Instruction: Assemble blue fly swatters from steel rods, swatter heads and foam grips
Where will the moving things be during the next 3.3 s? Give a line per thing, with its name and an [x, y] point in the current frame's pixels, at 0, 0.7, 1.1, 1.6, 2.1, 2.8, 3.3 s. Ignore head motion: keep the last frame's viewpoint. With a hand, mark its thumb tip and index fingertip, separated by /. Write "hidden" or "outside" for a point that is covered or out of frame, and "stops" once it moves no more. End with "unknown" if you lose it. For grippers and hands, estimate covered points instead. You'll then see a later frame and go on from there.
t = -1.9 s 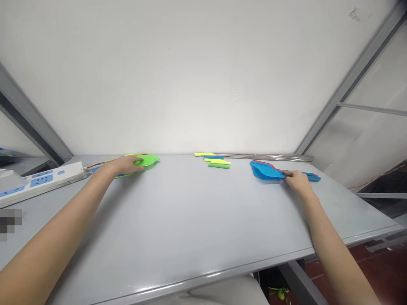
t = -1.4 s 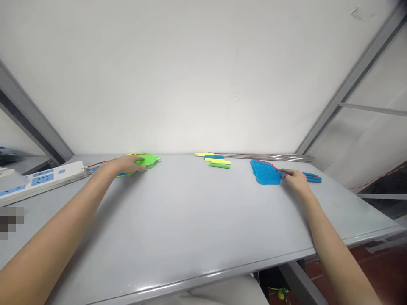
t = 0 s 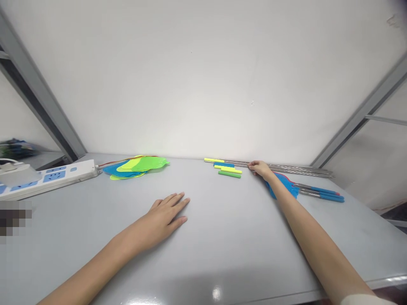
long steel rod: hidden [269, 166] [268, 165] [274, 156] [284, 174] [274, 194] [255, 201]
right hand: [250, 168]/[248, 167] [250, 167]/[249, 168] [252, 162]/[248, 161] [260, 153]/[251, 145] [247, 156]/[234, 151] [222, 191]/[209, 193] [211, 201]/[212, 212]

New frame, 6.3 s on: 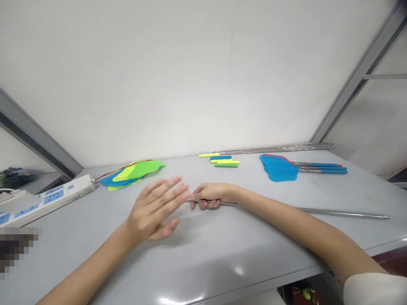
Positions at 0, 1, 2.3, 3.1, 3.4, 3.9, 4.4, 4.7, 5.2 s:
long steel rod: [267, 207] [258, 205] [248, 203] [251, 205] [251, 205] [247, 208] [246, 208] [245, 208] [251, 206]
left hand: [178, 211]/[188, 196] [187, 203]/[193, 203] [189, 208]/[190, 214] [193, 213]/[188, 225] [194, 213]/[190, 221] [187, 208]/[186, 210] [187, 209]/[186, 214] [186, 210]/[184, 217] [163, 211]/[155, 220]
right hand: [190, 199]/[194, 209] [187, 199]/[193, 208] [188, 206]/[199, 213] [188, 211]/[198, 219] [188, 209]/[198, 219] [186, 209]/[195, 219] [187, 210]/[194, 221] [186, 212]/[194, 221] [191, 209]/[192, 219]

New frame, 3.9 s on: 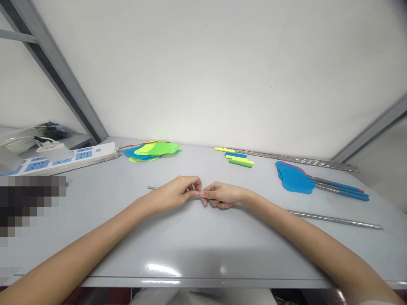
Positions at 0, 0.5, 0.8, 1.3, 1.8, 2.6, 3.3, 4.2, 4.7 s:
long steel rod: [262, 207] [260, 206] [260, 206] [266, 207] [274, 210] stops
left hand: [202, 192]/[200, 195] [203, 193]/[199, 198] [201, 195]/[197, 200] [179, 190]/[170, 196] [186, 181]/[177, 190] [190, 187]/[185, 195] [193, 188]/[182, 194] [171, 179]/[162, 185] [170, 181]/[161, 187]
right hand: [201, 193]/[206, 205] [202, 194]/[204, 207] [201, 196]/[204, 207] [205, 195]/[204, 204] [206, 191]/[210, 199] stops

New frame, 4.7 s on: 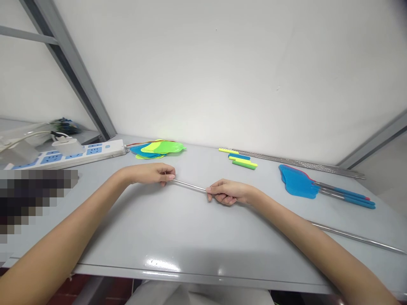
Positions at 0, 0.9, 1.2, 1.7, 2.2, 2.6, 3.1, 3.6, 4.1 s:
left hand: [175, 178]/[166, 184] [181, 174]/[170, 177] [184, 176]/[173, 180] [188, 178]/[178, 183] [189, 175]/[179, 182] [191, 176]/[180, 183] [192, 178]/[182, 186] stops

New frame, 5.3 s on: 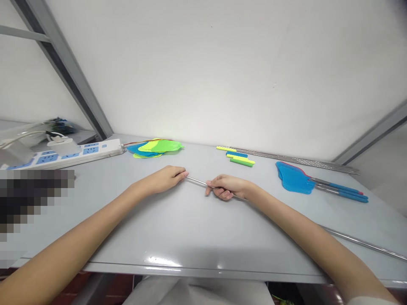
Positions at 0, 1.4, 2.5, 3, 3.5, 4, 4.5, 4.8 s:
left hand: [189, 174]/[179, 183] [192, 177]/[183, 187] [197, 182]/[184, 189] [202, 188]/[186, 191] [200, 186]/[186, 192] [197, 185]/[187, 191] [192, 183]/[186, 189] [190, 182]/[186, 188]
right hand: [208, 183]/[208, 194] [208, 186]/[210, 196] [207, 186]/[209, 197] [206, 186]/[207, 197] [206, 185]/[207, 197] [204, 185]/[213, 195] [204, 192]/[212, 197] [205, 192]/[208, 198]

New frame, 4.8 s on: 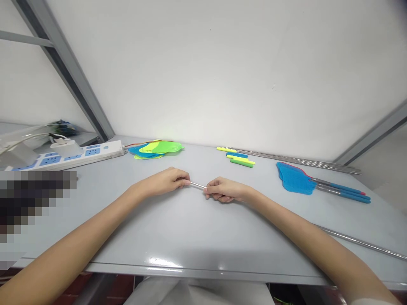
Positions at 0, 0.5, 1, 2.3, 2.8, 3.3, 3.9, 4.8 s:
long steel rod: [280, 213] [280, 212] [280, 211] [279, 213] [275, 209] [272, 207] [276, 210] [275, 210]
left hand: [190, 183]/[186, 189] [194, 182]/[185, 189] [200, 189]/[185, 191] [191, 179]/[179, 185] [193, 183]/[182, 190] [195, 184]/[183, 191] [192, 179]/[179, 187] [184, 178]/[185, 185]

